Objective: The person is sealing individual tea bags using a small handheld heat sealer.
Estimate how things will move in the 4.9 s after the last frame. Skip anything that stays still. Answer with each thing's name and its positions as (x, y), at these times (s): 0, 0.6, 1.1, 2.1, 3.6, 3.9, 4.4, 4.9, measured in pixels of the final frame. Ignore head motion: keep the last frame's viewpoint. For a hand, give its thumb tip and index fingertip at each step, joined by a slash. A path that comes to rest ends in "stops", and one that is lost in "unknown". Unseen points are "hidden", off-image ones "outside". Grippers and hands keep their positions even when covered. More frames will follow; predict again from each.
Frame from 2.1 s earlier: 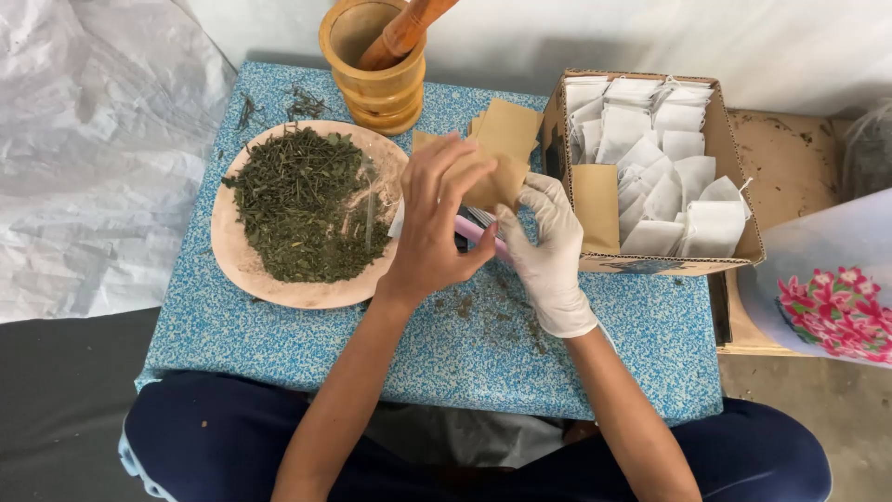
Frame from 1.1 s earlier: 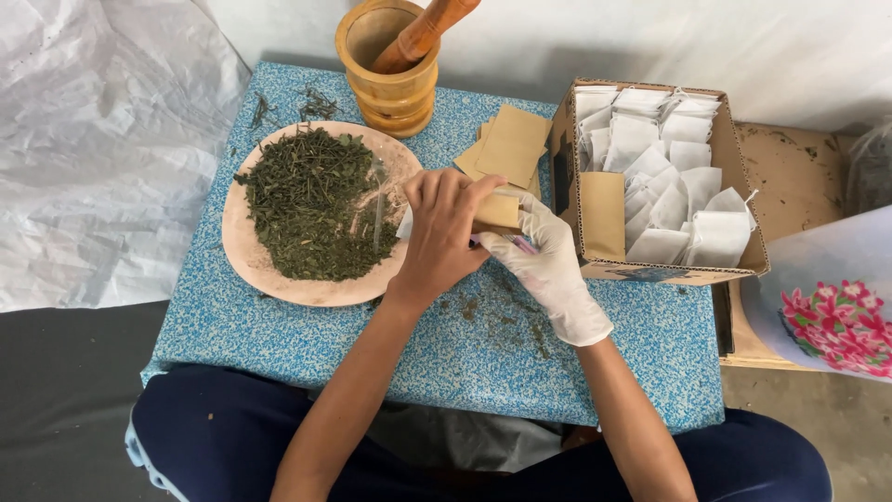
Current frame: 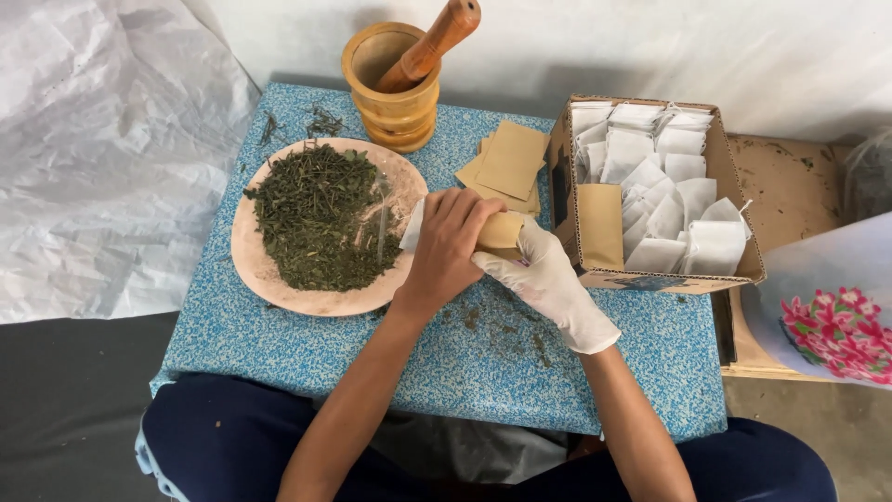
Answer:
brown paper pouch: (496, 231) (502, 225) (495, 223) (413, 184) (423, 192) (454, 200) (467, 205) (472, 210)
white tea bag: (413, 227) (413, 227) (413, 227) (413, 227) (456, 158) (534, 159) (549, 179) (534, 195)
left hand: (500, 234)/(504, 207) (524, 263)/(508, 192) (509, 242)/(506, 197) (458, 202)/(408, 145) (467, 210)/(415, 150) (496, 227)/(452, 163) (502, 233)/(463, 167) (507, 240)/(471, 172)
right hand: (478, 256)/(484, 222) (503, 238)/(500, 230) (490, 242)/(485, 243) (492, 237)/(498, 184) (487, 189)/(472, 161) (544, 205)/(544, 164) (538, 205)/(563, 177) (555, 202)/(573, 186)

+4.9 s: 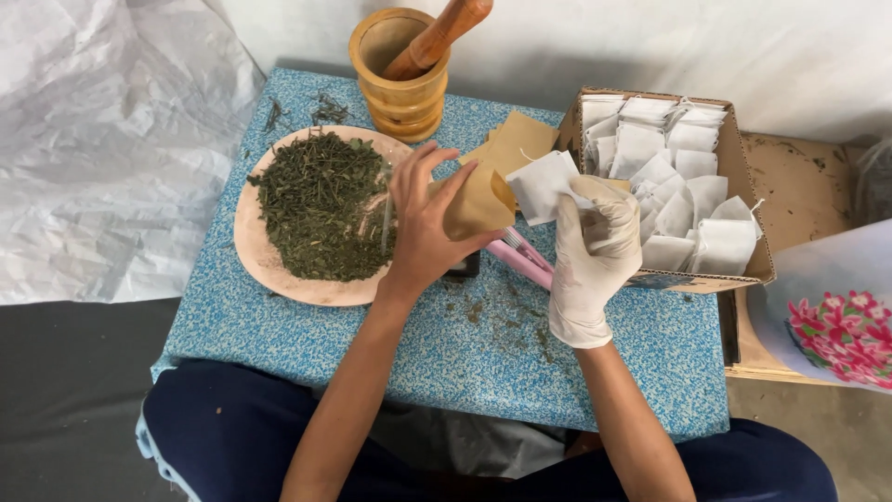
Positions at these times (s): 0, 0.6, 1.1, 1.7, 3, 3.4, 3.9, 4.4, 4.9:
white tea bag: (545, 187) (530, 196) (539, 180) (534, 183) (527, 210) (509, 225) (487, 243) (509, 231) (510, 227)
left hand: (511, 234)/(477, 164) (517, 249)/(490, 174) (513, 244)/(483, 169) (512, 237)/(477, 170) (510, 232)/(470, 162) (505, 219)/(462, 158) (486, 201)/(458, 161) (500, 211)/(462, 163) (502, 213)/(468, 162)
right hand: (562, 195)/(581, 179) (554, 203)/(566, 192) (527, 201)/(579, 167) (526, 205)/(573, 174) (509, 217)/(522, 193) (502, 229)/(501, 210) (497, 233)/(482, 216) (516, 222)/(501, 207) (500, 225)/(517, 194)

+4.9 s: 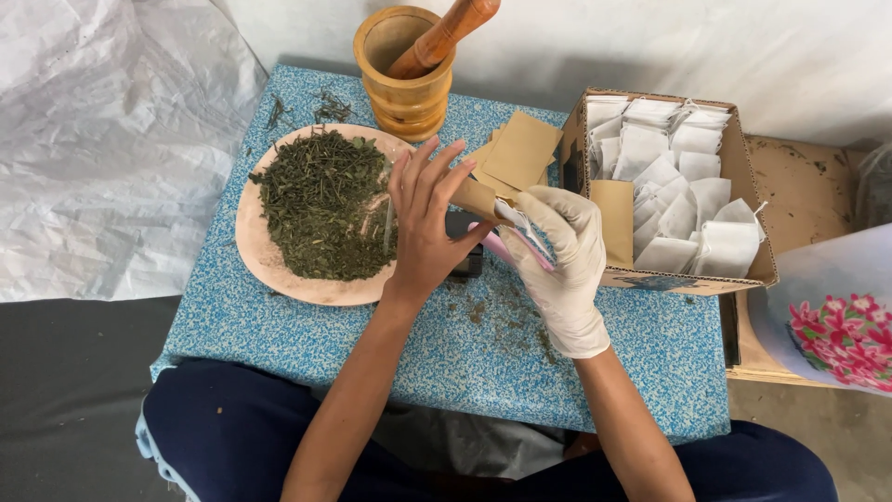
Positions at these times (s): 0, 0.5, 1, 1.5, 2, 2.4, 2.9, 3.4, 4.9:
brown paper pouch: (474, 197) (483, 203) (479, 201) (477, 200) (480, 202) (484, 204) (490, 205) (493, 207) (481, 219)
white tea bag: (523, 229) (528, 228) (524, 217) (517, 211) (507, 204) (510, 205) (512, 202) (518, 202) hidden
left hand: (508, 214)/(476, 162) (512, 220)/(488, 169) (512, 218)/(481, 165) (510, 217)/(476, 162) (515, 219)/(476, 163) (519, 221)/(481, 163) (522, 222)/(484, 165) (522, 224)/(490, 167) (516, 223)/(475, 188)
right hand: (506, 226)/(524, 195) (519, 215)/(517, 206) (510, 220)/(518, 197) (514, 219)/(513, 199) (526, 215)/(527, 201) (526, 211)/(523, 203) (525, 210)/(515, 206) (533, 206)/(526, 199) (470, 254)/(490, 223)

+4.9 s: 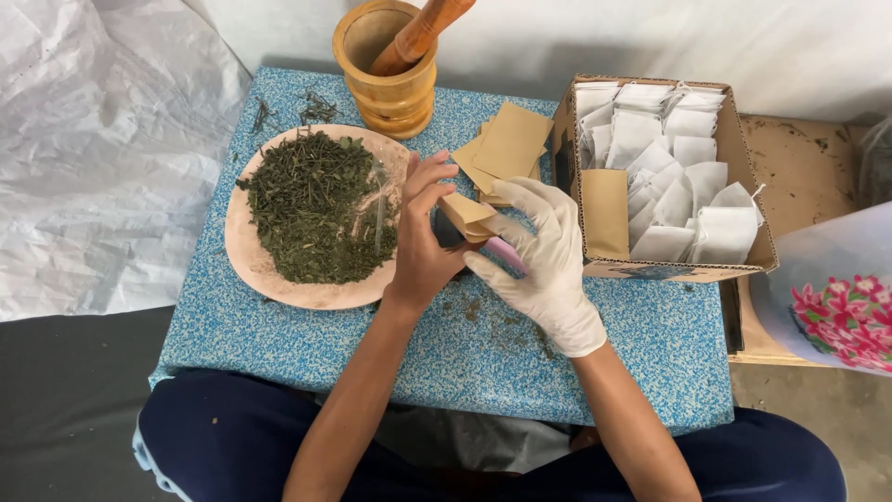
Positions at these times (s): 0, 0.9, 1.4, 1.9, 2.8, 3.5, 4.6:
brown paper pouch: (467, 218) (473, 218) (475, 217) (473, 218) (475, 230) (481, 238) (473, 243)
left hand: (503, 220)/(457, 186) (506, 221)/(477, 192) (510, 220)/(479, 185) (507, 217)/(476, 179) (518, 247)/(486, 190) (487, 224)/(471, 222) (465, 225)/(458, 252)
right hand: (458, 254)/(476, 221) (442, 277)/(468, 214) (441, 277)/(465, 217) (459, 239)/(470, 212) (498, 222)/(490, 210) (510, 215)/(515, 170) (495, 214)/(493, 192)

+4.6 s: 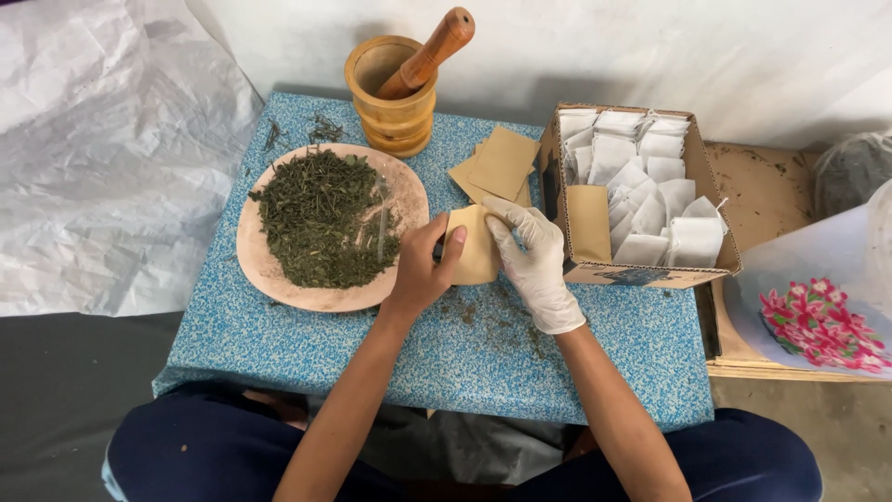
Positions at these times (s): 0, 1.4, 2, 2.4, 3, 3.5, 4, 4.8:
brown paper pouch: (471, 244) (448, 206) (456, 209) (448, 211) (440, 208) (458, 230) stops
pink handheld heat sealer: hidden (485, 238) (503, 212) (520, 173) (486, 176) (481, 224) stops
left hand: (464, 226)/(457, 253) (422, 185)/(423, 178) (440, 189)/(442, 206) (430, 186)/(433, 206) (420, 184)/(425, 204) (459, 201)/(452, 220) (463, 207)/(461, 218) (461, 210)/(461, 219)
right hand: (491, 218)/(489, 199) (468, 265)/(503, 233) (494, 211)/(501, 215) (550, 165)/(511, 155) (481, 187)/(477, 167) (468, 240)/(478, 211) (469, 242)/(481, 215) (469, 242)/(482, 217)

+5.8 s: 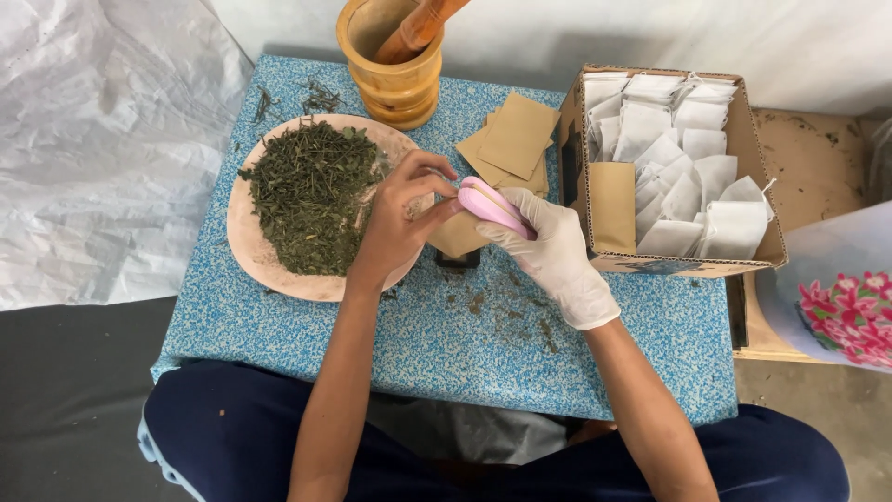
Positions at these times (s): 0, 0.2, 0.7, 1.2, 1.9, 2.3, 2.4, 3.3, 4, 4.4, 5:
brown paper pouch: (460, 223) (459, 219) (456, 216) (457, 215) (456, 216) (455, 215) (455, 215) (452, 210) stops
left hand: (466, 198)/(459, 203) (466, 198)/(455, 201) (464, 195)/(457, 201) (463, 195)/(457, 201) (462, 193)/(455, 197) (461, 192)/(453, 198) (461, 192)/(452, 197) (458, 187)/(447, 197) stops

